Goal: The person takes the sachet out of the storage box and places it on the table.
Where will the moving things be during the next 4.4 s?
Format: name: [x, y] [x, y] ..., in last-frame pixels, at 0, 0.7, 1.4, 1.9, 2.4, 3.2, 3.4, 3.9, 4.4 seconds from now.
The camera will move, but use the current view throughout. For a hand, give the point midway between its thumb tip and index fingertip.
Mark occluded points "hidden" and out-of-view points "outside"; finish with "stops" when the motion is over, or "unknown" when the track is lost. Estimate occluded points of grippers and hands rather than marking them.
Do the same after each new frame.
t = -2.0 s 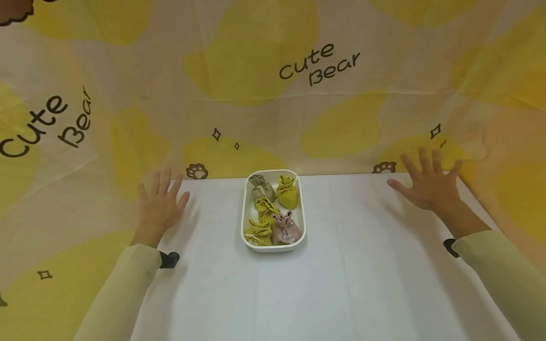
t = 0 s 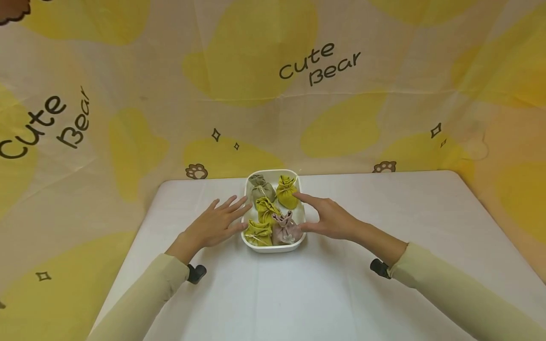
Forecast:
pink sachet: [287, 230] [287, 230] [287, 230] [285, 230] [289, 216] [329, 192] [340, 191] [357, 196] [358, 196]
right hand: [292, 212] [276, 221] [277, 223] [277, 221] [283, 204] [326, 178] [337, 176] [358, 181] [359, 180]

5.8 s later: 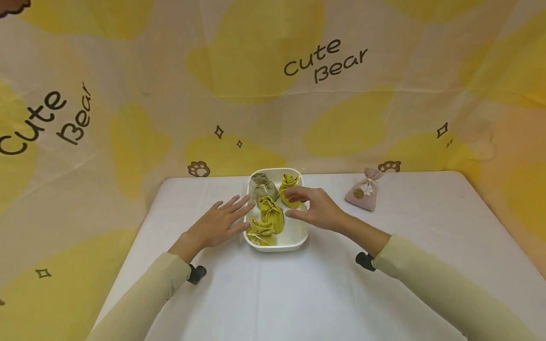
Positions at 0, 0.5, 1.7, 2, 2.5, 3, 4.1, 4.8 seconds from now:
yellow sachet: [261, 233] [261, 233] [262, 234] [264, 233] [274, 231] [285, 214] [337, 194] [338, 199]
right hand: [282, 206] [265, 222] [257, 228] [260, 226] [268, 219] [285, 200] [336, 179] [338, 185]

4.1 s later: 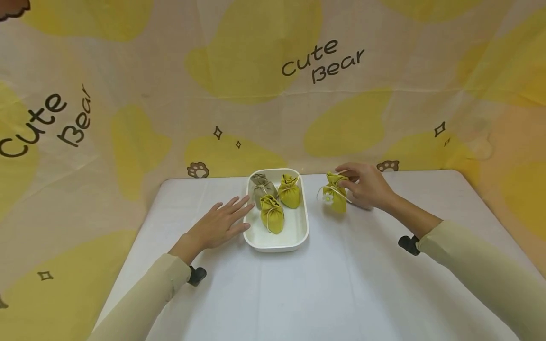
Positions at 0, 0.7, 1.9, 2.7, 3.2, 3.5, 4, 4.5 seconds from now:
yellow sachet: [272, 215] [272, 215] [272, 215] [272, 215] [266, 215] [266, 216] [269, 215] [281, 202]
right hand: [335, 179] [337, 185] [285, 198] [266, 206] [264, 207] [266, 205] [268, 203] [281, 188]

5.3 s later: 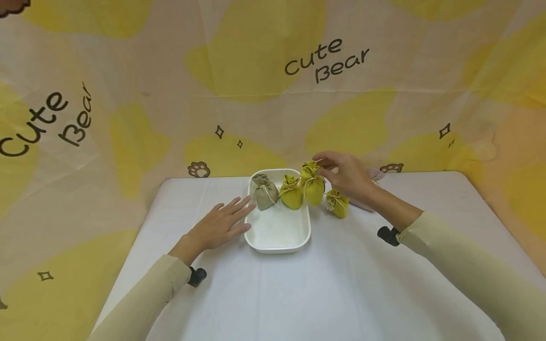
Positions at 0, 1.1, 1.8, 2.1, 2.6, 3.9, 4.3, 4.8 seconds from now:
yellow sachet: [291, 192] [291, 192] [291, 192] [291, 192] [291, 192] [292, 200] [297, 194] [311, 194]
right hand: [312, 168] [317, 178] [305, 179] [294, 177] [283, 180] [287, 183] [294, 176] [309, 177]

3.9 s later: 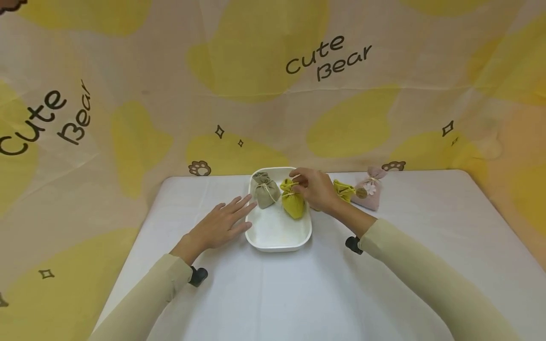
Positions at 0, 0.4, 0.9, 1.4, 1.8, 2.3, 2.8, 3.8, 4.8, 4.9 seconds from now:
yellow sachet: [293, 200] [298, 193] [312, 193] [335, 208] [335, 217] [331, 223] stops
right hand: [288, 182] [295, 175] [310, 176] [335, 190] [334, 201] [326, 204] [305, 195] [272, 181] [258, 177] [258, 176]

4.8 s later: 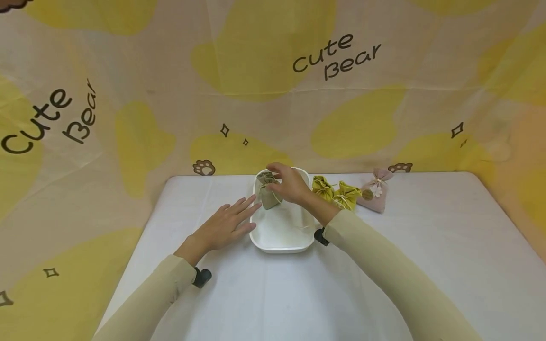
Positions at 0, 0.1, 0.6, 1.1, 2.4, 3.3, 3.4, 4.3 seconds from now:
gray-green sachet: [270, 191] [269, 191] [272, 193] [274, 197] [309, 187] [363, 193] [367, 196] [370, 215]
right hand: [263, 177] [262, 177] [267, 179] [270, 174] [310, 159] [368, 166] [371, 168] [375, 190]

